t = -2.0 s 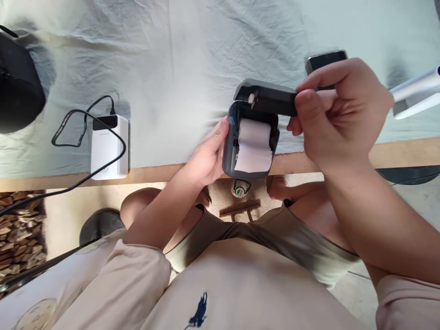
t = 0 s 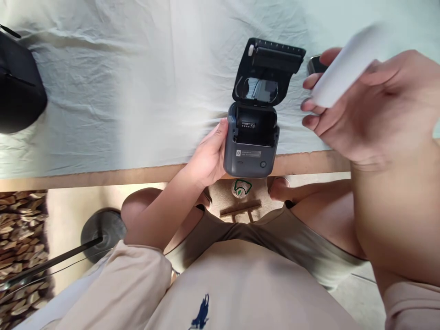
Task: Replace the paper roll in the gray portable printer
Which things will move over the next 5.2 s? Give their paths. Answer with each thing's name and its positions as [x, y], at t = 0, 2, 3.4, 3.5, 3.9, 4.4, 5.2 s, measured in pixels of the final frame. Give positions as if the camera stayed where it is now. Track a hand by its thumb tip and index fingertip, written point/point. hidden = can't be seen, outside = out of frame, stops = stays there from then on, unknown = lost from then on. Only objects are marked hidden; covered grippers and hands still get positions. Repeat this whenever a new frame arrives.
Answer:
white paper roll: [346, 68] hidden [299, 94] [299, 94] [299, 94] hidden hidden
white paper roll: hidden [278, 120] [254, 165] [252, 167] [249, 167] [250, 155] [256, 143]
left hand: [225, 115]/[247, 119] [226, 115]/[244, 119] [254, 153]/[235, 104] [247, 139]/[241, 108] [244, 129]/[245, 121] [217, 112]/[241, 116] [238, 115]/[252, 120]
right hand: [325, 78]/[299, 71] [266, 137]/[266, 111] [251, 139]/[250, 108] [248, 146]/[249, 105] [250, 145]/[249, 108] [262, 138]/[260, 99] [296, 105]/[304, 97]

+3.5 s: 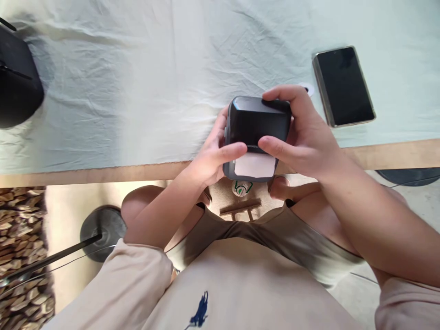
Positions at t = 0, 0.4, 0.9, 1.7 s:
white paper roll: [255, 165] [253, 165] [253, 153] [259, 140]
left hand: [252, 136]/[244, 105] [249, 126]/[248, 117] [220, 108]/[245, 113] [242, 111]/[256, 116]
right hand: [253, 143]/[253, 101] [253, 143]/[253, 105] [265, 135]/[265, 95] [305, 100]/[312, 93]

